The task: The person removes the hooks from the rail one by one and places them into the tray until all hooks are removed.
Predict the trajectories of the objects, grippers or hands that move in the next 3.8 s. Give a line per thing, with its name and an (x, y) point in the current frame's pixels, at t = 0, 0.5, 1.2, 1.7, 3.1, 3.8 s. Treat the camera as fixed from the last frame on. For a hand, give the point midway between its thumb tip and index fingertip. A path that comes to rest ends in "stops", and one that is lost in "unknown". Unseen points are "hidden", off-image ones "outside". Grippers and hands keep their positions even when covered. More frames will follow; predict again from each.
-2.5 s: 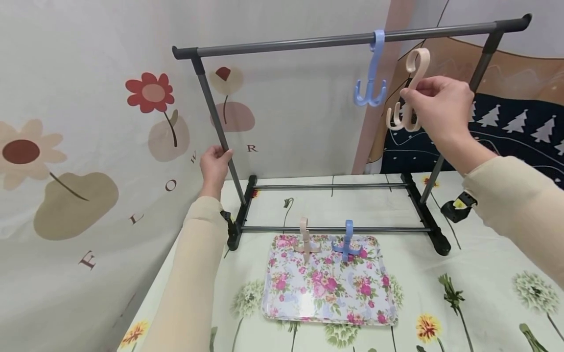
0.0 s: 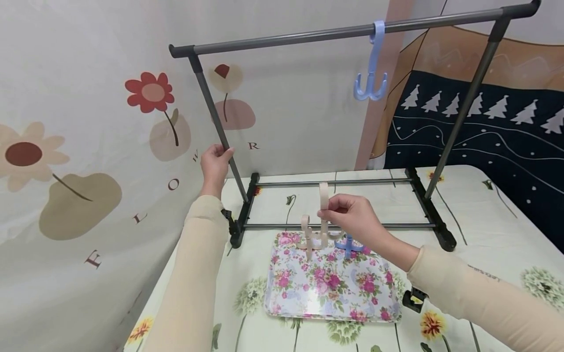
beige plastic multi-prong hook: (324, 215) (313, 243) (306, 270) (303, 277) stops
right hand: (312, 214) (303, 238) (294, 266) (293, 276) (322, 232) (349, 158)

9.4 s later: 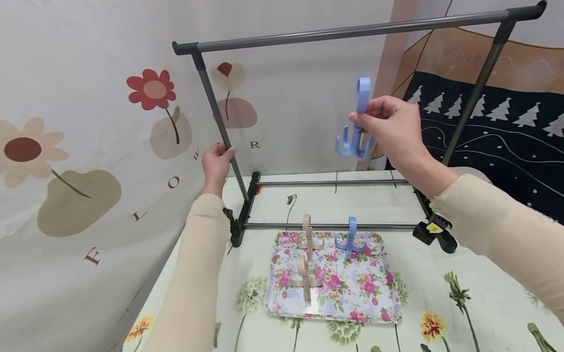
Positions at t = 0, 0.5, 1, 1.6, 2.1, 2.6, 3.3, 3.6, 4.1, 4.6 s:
blue plastic multi-prong hook: (360, 124) (356, 151) (356, 169) (354, 195) (352, 222) (352, 240) (351, 264) (351, 270) stops
right hand: (348, 112) (346, 141) (346, 160) (343, 188) (341, 215) (342, 236) (339, 261) (339, 265) (340, 269) (344, 270)

